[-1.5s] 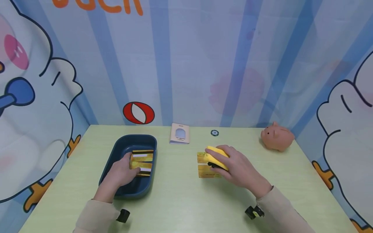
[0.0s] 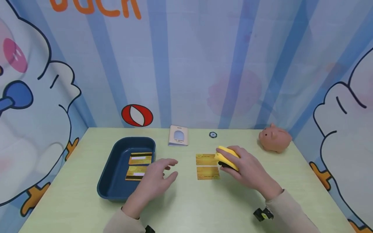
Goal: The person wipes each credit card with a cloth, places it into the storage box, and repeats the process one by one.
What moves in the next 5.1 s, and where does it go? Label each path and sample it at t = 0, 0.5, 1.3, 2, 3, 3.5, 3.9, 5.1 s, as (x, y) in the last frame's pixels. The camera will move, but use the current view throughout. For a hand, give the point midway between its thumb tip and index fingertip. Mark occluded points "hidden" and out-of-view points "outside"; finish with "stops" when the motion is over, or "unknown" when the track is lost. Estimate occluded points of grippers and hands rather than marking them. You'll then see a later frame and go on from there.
yellow and black cleaning cloth pad: (226, 158) (227, 158) (227, 160) (226, 160) (225, 160) (225, 160) (222, 161) (199, 164)
gold credit card: (208, 173) (208, 173) (209, 173) (208, 177) (208, 176) (207, 177) (201, 177) hidden
left hand: (178, 163) (195, 168) (200, 166) (201, 169) (202, 170) (200, 171) (196, 170) (195, 160)
right hand: (216, 157) (216, 157) (216, 159) (215, 159) (214, 160) (214, 160) (211, 161) (191, 164)

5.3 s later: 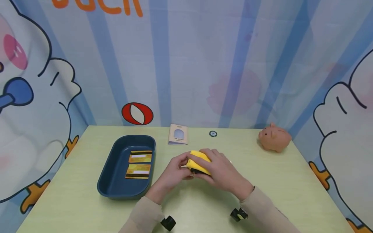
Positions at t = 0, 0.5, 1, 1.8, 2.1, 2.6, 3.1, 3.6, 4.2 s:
yellow and black cleaning cloth pad: (199, 162) (197, 161) (201, 159) (213, 159) (217, 157) (220, 157) (221, 158) (220, 156) (207, 155)
left hand: (195, 158) (195, 157) (191, 153) (185, 153) (185, 154) (186, 157) (186, 160) (187, 158) (187, 154)
right hand: (190, 162) (189, 161) (194, 158) (203, 157) (207, 155) (209, 155) (210, 155) (209, 154) (197, 154)

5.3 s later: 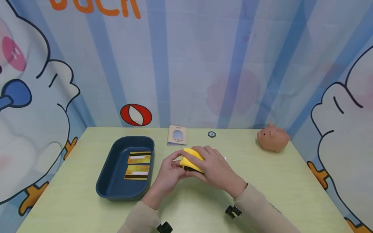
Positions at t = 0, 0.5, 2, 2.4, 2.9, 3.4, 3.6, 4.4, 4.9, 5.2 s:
yellow and black cleaning cloth pad: (192, 160) (199, 159) (219, 160) (221, 159) (221, 160) (221, 160) (222, 160) (223, 160) stops
gold credit card: hidden (185, 158) (154, 147) (136, 148) (135, 168) (138, 170) (138, 170) (137, 173) stops
left hand: (189, 157) (186, 153) (148, 141) (132, 142) (133, 157) (137, 159) (138, 158) (137, 159) (144, 157) (167, 153)
right hand: (184, 160) (191, 159) (207, 158) (210, 158) (210, 159) (210, 159) (210, 159) (212, 158) stops

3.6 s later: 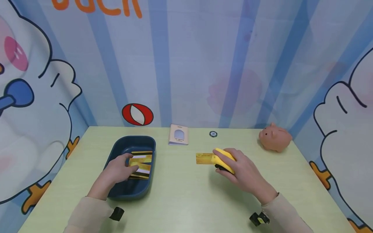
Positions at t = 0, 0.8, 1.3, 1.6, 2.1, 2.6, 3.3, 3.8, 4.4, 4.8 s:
yellow and black cleaning cloth pad: (223, 160) (225, 160) (225, 160) (226, 160) (228, 159) (226, 159) (224, 159) (222, 159) (214, 157) (204, 158)
gold credit card: (205, 159) (205, 159) (205, 159) (205, 159) (205, 159) (207, 158) (205, 164) (203, 166) (199, 160) (196, 158)
left hand: (139, 158) (138, 159) (146, 156) (169, 152) (198, 158) (201, 152) (198, 159) (197, 162) (195, 155) (198, 154)
right hand: (212, 158) (213, 158) (214, 158) (215, 158) (217, 157) (215, 157) (214, 157) (211, 157) (204, 156) (196, 157)

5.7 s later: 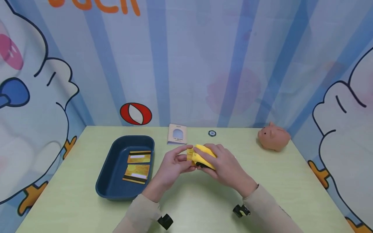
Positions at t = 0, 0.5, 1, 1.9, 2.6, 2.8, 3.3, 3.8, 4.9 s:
yellow and black cleaning cloth pad: (203, 157) (210, 157) (218, 156) (222, 156) (215, 154) (208, 154) (194, 158) (198, 157) (213, 158)
gold credit card: (191, 155) (194, 157) (196, 158) (194, 162) (196, 160) (194, 161) (190, 158) (187, 156) (169, 152)
left hand: (192, 150) (189, 149) (189, 151) (189, 157) (189, 155) (189, 154) (192, 154) (189, 151) (163, 145)
right hand: (196, 156) (200, 156) (207, 155) (211, 155) (204, 153) (199, 154) (188, 158) (192, 157) (203, 155)

